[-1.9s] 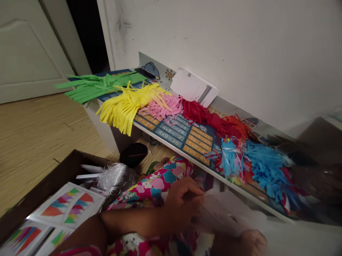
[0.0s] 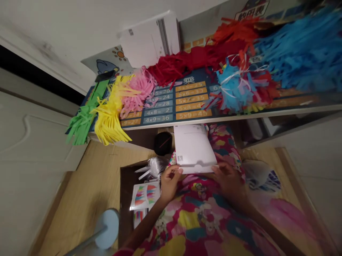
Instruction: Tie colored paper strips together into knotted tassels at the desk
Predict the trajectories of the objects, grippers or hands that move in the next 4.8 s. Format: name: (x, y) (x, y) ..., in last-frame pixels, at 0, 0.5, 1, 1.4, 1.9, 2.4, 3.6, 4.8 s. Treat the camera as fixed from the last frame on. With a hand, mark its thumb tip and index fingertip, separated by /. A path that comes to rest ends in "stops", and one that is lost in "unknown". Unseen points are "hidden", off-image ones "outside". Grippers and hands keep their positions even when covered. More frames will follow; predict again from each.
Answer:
white packaging bag with colorful tassel print: (194, 148) (194, 148) (194, 148) (193, 148) (192, 147) (190, 148) (191, 157) (199, 161)
left hand: (182, 169)/(180, 169) (187, 168)/(184, 174) (187, 169)/(185, 174) (189, 169)/(186, 177) (189, 169)/(187, 176) (183, 166)/(181, 165) (176, 146)/(176, 135) (173, 145)/(179, 143)
right hand: (212, 165)/(214, 169) (205, 166)/(207, 169) (202, 166)/(203, 167) (201, 166)/(204, 169) (199, 161)/(202, 165) (201, 162)/(207, 160) (212, 119)/(208, 122) (218, 131)/(221, 134)

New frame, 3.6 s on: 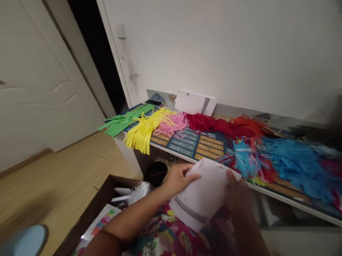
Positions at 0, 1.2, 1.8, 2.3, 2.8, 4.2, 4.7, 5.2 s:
white packaging bag with colorful tassel print: (204, 193) (212, 199) (209, 200) (209, 199) (215, 206) (237, 198) hidden hidden
tan cardboard square: hidden hidden hidden hidden hidden hidden (271, 127) (299, 117)
left hand: (201, 175)/(200, 168) (204, 172)/(204, 175) (192, 168)/(198, 177) (188, 166)/(191, 169) (205, 183)/(199, 182) (228, 180)/(211, 181) unknown
right hand: (231, 170)/(224, 173) (233, 182)/(232, 188) (226, 187)/(221, 190) (223, 181)/(216, 191) (225, 192)/(219, 207) (245, 183)/(244, 198) (278, 130)/(277, 132) (321, 128)/(321, 121)

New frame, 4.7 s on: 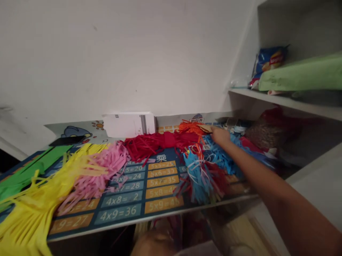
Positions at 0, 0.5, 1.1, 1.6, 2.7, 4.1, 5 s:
tan cardboard square: (206, 130) (218, 124) outside outside (149, 228) hidden outside
right hand: (211, 132)/(211, 133) (236, 134)/(233, 126) unknown

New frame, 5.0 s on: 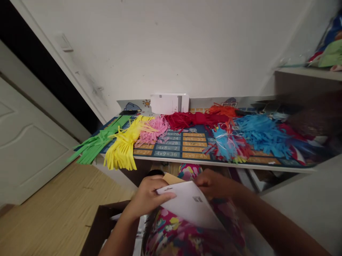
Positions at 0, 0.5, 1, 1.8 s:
white packaging bag with colorful tassel print: (190, 204) (174, 190) (194, 192) (185, 143)
tan cardboard square: (174, 178) (192, 129) (195, 127) (195, 127)
tied bundle of multicolored paper tassels: (228, 143) (228, 143) (228, 143) (229, 135)
left hand: (175, 194)/(170, 196) (161, 181)/(156, 185) (149, 154)/(146, 145) (186, 156)/(188, 148)
right hand: (194, 189)/(201, 199) (193, 138)/(193, 134) (195, 176)/(191, 177) (227, 138)/(231, 126)

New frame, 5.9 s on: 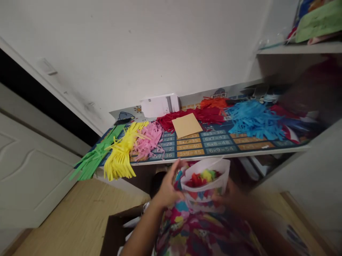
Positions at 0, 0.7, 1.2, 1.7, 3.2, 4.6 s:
white packaging bag with colorful tassel print: (206, 188) (201, 194) (202, 192) (202, 189) (206, 186) (206, 187)
tied bundle of multicolored paper tassels: (204, 179) (202, 188) (202, 182) hidden (206, 173) hidden
left hand: (184, 187)/(181, 161) (206, 199)/(198, 186) (195, 181)/(191, 177) (188, 175)/(185, 172) (194, 172)/(194, 168) (197, 171)/(200, 168)
right hand: (212, 196)/(213, 177) (212, 195)/(214, 199) (212, 183)/(212, 174) (216, 177)/(217, 171) (220, 173)/(216, 167) (220, 172)/(218, 173)

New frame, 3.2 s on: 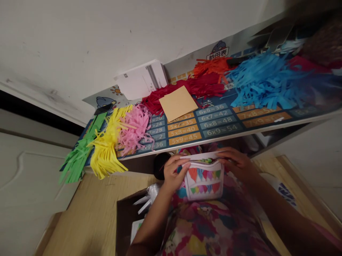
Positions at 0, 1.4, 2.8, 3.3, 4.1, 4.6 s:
white packaging bag with colorful tassel print: (204, 178) (204, 181) (199, 191) (196, 189) (217, 190) (215, 186)
left hand: (189, 164)/(189, 159) (192, 164)/(195, 158) (195, 182)/(197, 174) (194, 180)/(195, 173) (217, 187)/(206, 164) (216, 177)/(217, 159)
right hand: (220, 160)/(215, 154) (220, 161)/(217, 162) (201, 178)/(198, 173) (197, 180)/(195, 177) (218, 175)/(214, 173) (217, 175)/(211, 167)

